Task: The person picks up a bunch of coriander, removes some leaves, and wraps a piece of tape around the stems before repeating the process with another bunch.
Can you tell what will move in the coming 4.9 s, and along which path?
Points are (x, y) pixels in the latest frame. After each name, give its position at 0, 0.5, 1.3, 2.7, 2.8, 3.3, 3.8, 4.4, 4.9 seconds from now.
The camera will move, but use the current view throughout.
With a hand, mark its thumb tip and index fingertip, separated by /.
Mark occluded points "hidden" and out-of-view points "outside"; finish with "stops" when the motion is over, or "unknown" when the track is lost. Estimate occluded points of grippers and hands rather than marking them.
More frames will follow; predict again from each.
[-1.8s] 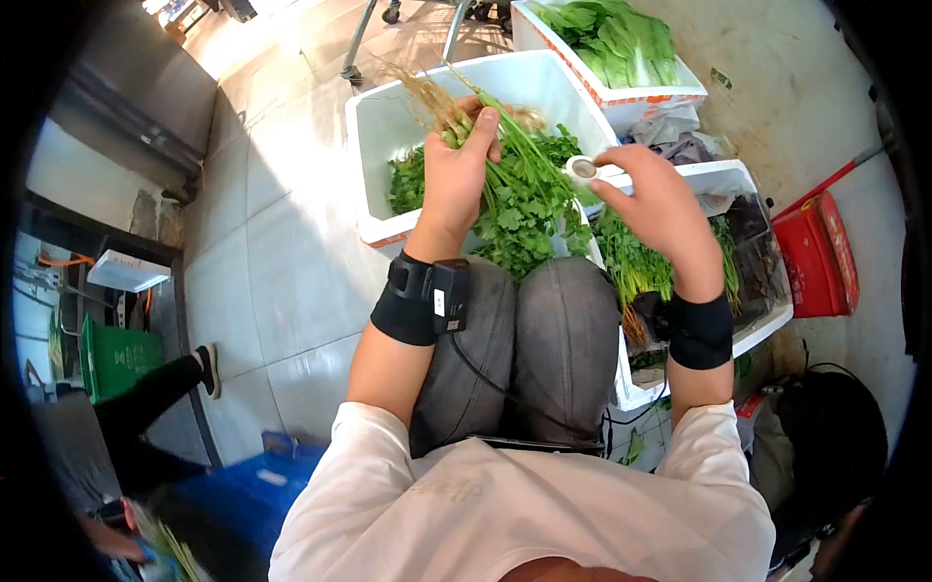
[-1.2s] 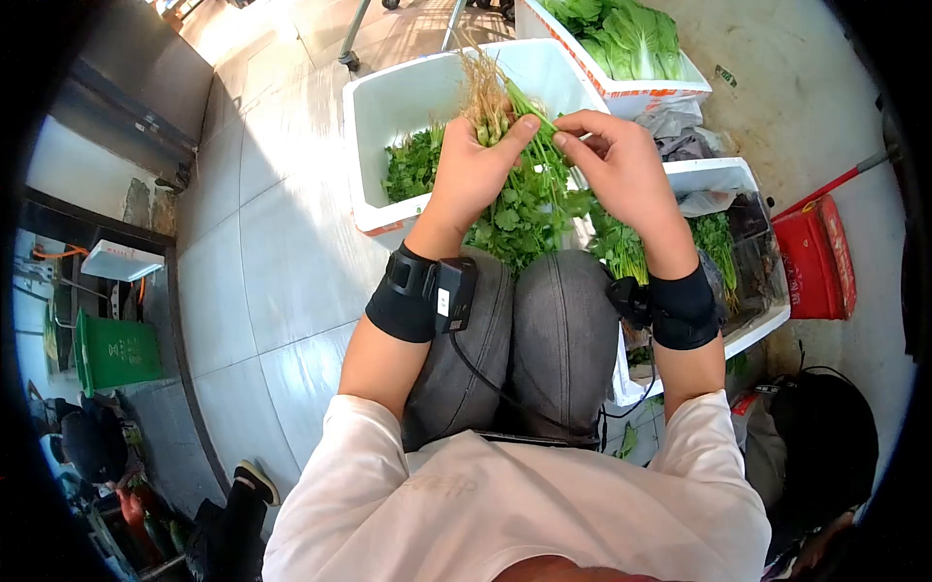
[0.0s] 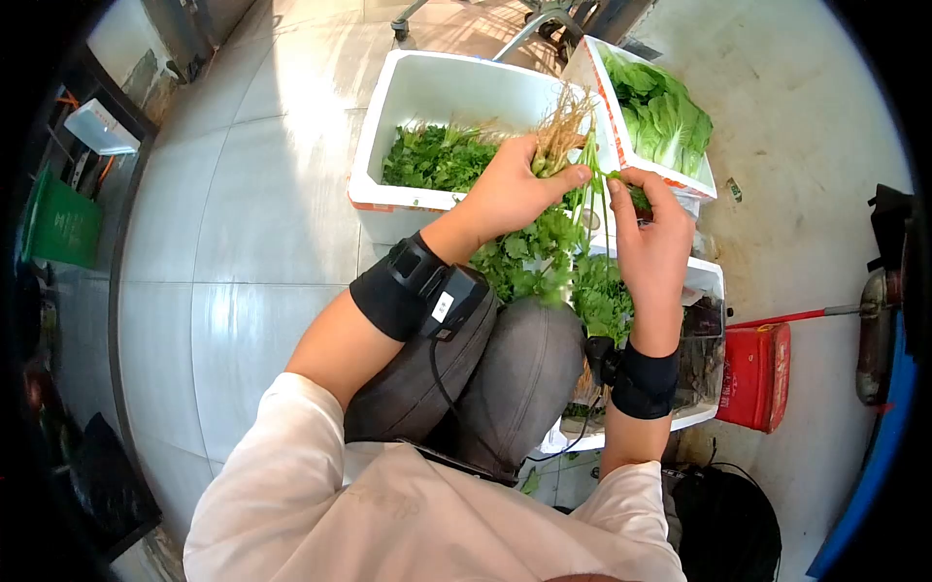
bunch of coriander with roots: (550, 211) (547, 210) (544, 215) (536, 205) (538, 206) (546, 210) (550, 211) (536, 194) (543, 200)
left hand: (590, 167)/(580, 136) (587, 162)/(579, 139) (583, 150)/(582, 149) (578, 150)/(569, 140) (583, 156)/(572, 144) (584, 160)/(580, 153) (589, 167)/(589, 159) (569, 140)/(563, 135) (573, 150)/(563, 148)
right hand: (613, 181)/(621, 174) (596, 190)/(600, 155) (597, 191)/(594, 170) (588, 175)/(597, 168) (589, 176)/(595, 167) (600, 172)/(603, 161) (606, 162)/(610, 152) (627, 171)/(632, 165) (580, 165)/(587, 141)

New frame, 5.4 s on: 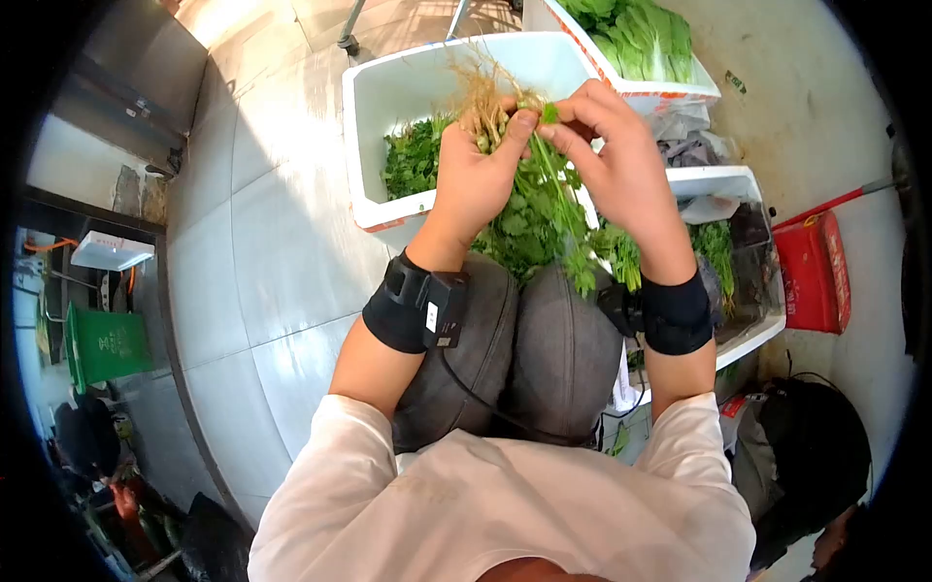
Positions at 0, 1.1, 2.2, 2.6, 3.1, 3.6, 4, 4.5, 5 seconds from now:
bunch of coriander with roots: (521, 175) (516, 172) (522, 175) (514, 171) (522, 179) (513, 168) (517, 162) (513, 153) (510, 153)
left hand: (532, 112)/(527, 104) (510, 107)/(528, 95) (486, 88)/(495, 83) (491, 90)/(493, 82) (533, 106)/(519, 94) (515, 94)/(512, 80) (507, 93)/(505, 87) (477, 82)/(499, 79) (500, 87)/(518, 77)
right hand: (550, 127)/(562, 118) (558, 146)/(543, 115) (605, 174)/(599, 133) (613, 155)/(605, 134) (547, 152)/(548, 114) (576, 116)/(567, 95) (543, 131)/(522, 105) (505, 165)/(506, 107) (511, 151)/(504, 111)

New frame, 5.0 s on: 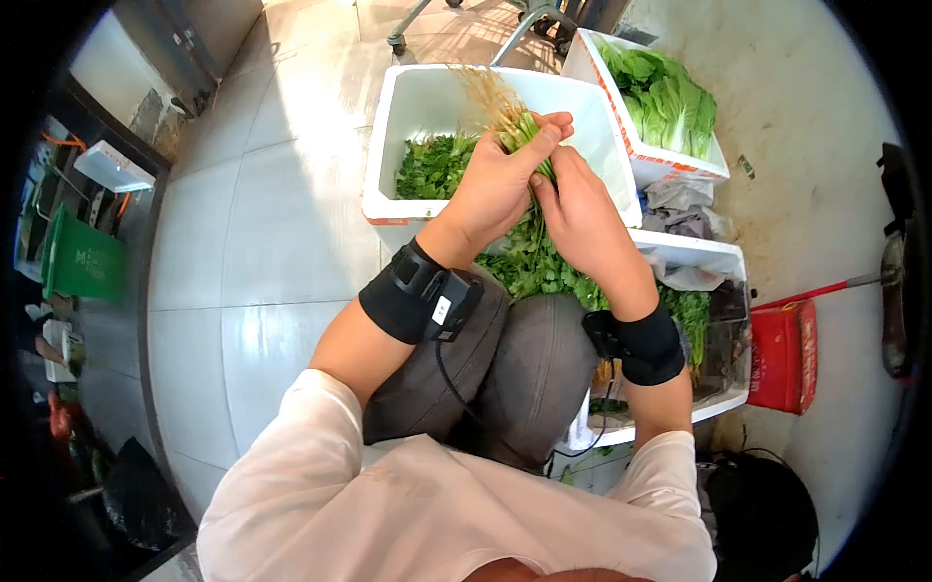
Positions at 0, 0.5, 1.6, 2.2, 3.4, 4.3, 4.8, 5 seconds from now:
bunch of coriander with roots: (536, 178) (534, 174) (542, 194) (558, 193) (556, 193) (505, 186) (455, 176) (445, 177)
single coriander sprig: hidden hidden hidden hidden (687, 261) (539, 132) (488, 137) (476, 139)
left hand: (545, 117)/(561, 114) (559, 126)/(570, 124) (562, 147)/(556, 135) (578, 150)/(568, 144) (588, 156)/(583, 156) (542, 131)/(540, 130) (480, 117)/(486, 109) (474, 117)/(480, 105)
right hand: (537, 177)/(540, 140) (542, 171)/(544, 136) (724, 219)/(719, 201) (598, 332)/(592, 307) (695, 261)/(693, 258) (551, 167)/(549, 133) (503, 131)/(509, 102) (492, 123)/(497, 109)

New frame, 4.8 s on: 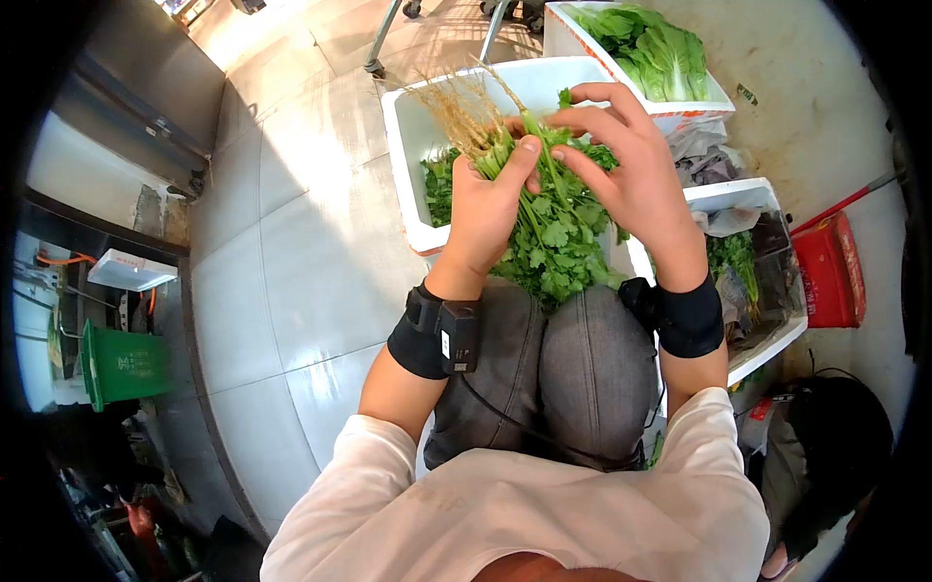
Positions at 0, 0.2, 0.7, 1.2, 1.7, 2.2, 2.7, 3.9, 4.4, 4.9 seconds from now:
bunch of coriander with roots: (527, 201) (517, 205) (506, 204) (495, 187) (495, 190) (493, 184) (485, 188) (503, 165) stops
single coriander sprig: (548, 154) (537, 159) (517, 150) (499, 142) (511, 147) (505, 140) (552, 110) hidden hidden hidden
left hand: (532, 136)/(533, 124) (528, 137)/(524, 121) (526, 149)/(520, 146) (484, 127)/(480, 119) (490, 129)/(487, 121) (482, 132)/(472, 118) (468, 124)/(458, 111) (484, 126)/(480, 125) (478, 124)/(472, 120) (482, 124)/(481, 123)
right hand: (564, 147)/(563, 117) (550, 140)/(552, 125) (575, 98)/(578, 82) (576, 146)/(571, 125) (548, 148)/(539, 134) (548, 139)/(541, 113) (563, 128)/(565, 112) (534, 160)/(529, 135) (544, 150)/(538, 137) (553, 138)/(550, 127)

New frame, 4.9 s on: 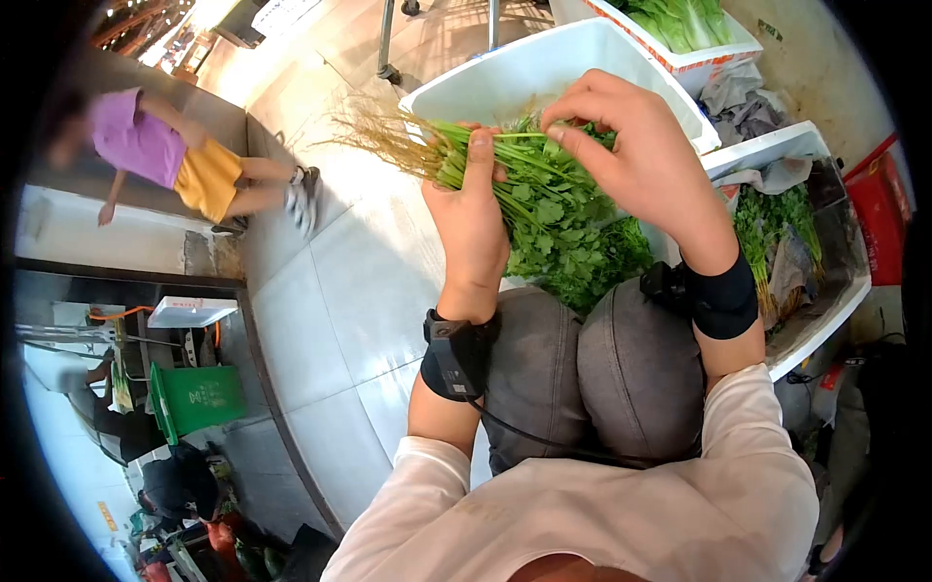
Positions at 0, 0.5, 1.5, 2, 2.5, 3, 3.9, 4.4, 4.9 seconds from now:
bunch of coriander with roots: (510, 175) (493, 174) (503, 170) (504, 172) (479, 175) (506, 176) (465, 182) (505, 177) (507, 172)
left hand: (480, 127)/(482, 125) (452, 130)/(460, 132) (483, 124)/(481, 123) (486, 124)/(477, 121) (445, 130)/(451, 127) (476, 131)/(468, 122) (409, 145)/(416, 142) (471, 134)/(474, 129) (483, 132)/(481, 130)
right hand: (560, 129)/(556, 116) (563, 126)/(559, 106) (553, 111)/(551, 103) (547, 130)/(548, 104) (592, 143)/(584, 117) (562, 162)/(551, 124) (652, 175)/(616, 144) (559, 147)/(544, 125) (571, 119)/(558, 107)

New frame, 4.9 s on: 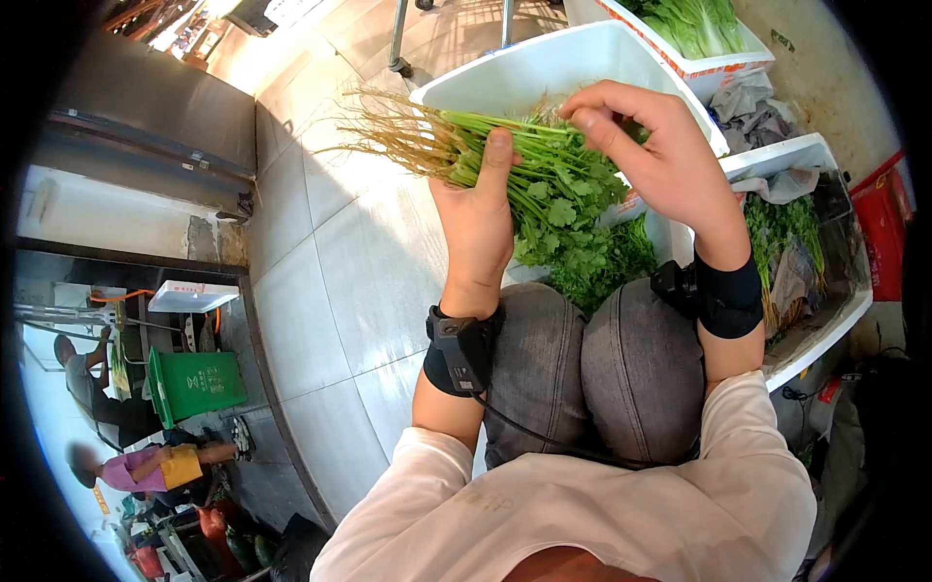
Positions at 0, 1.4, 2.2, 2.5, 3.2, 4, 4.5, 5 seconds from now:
bunch of coriander with roots: (518, 166) (559, 206) (532, 186) (538, 174) (547, 177) (631, 175) (645, 183) (648, 190)
left hand: (495, 126)/(493, 124) (574, 171)/(574, 129) (504, 131)/(497, 96) (504, 128)/(496, 99) (551, 129)/(539, 104) (641, 124)/(632, 97) (648, 127)/(639, 105) (646, 136)/(642, 103)
right hand: (584, 116)/(571, 104) (627, 69)/(615, 55) (586, 159)/(567, 128) (592, 140)/(573, 114) (602, 147)/(580, 119) (667, 141)/(662, 123) (689, 134)/(680, 133) (686, 160)/(671, 138)

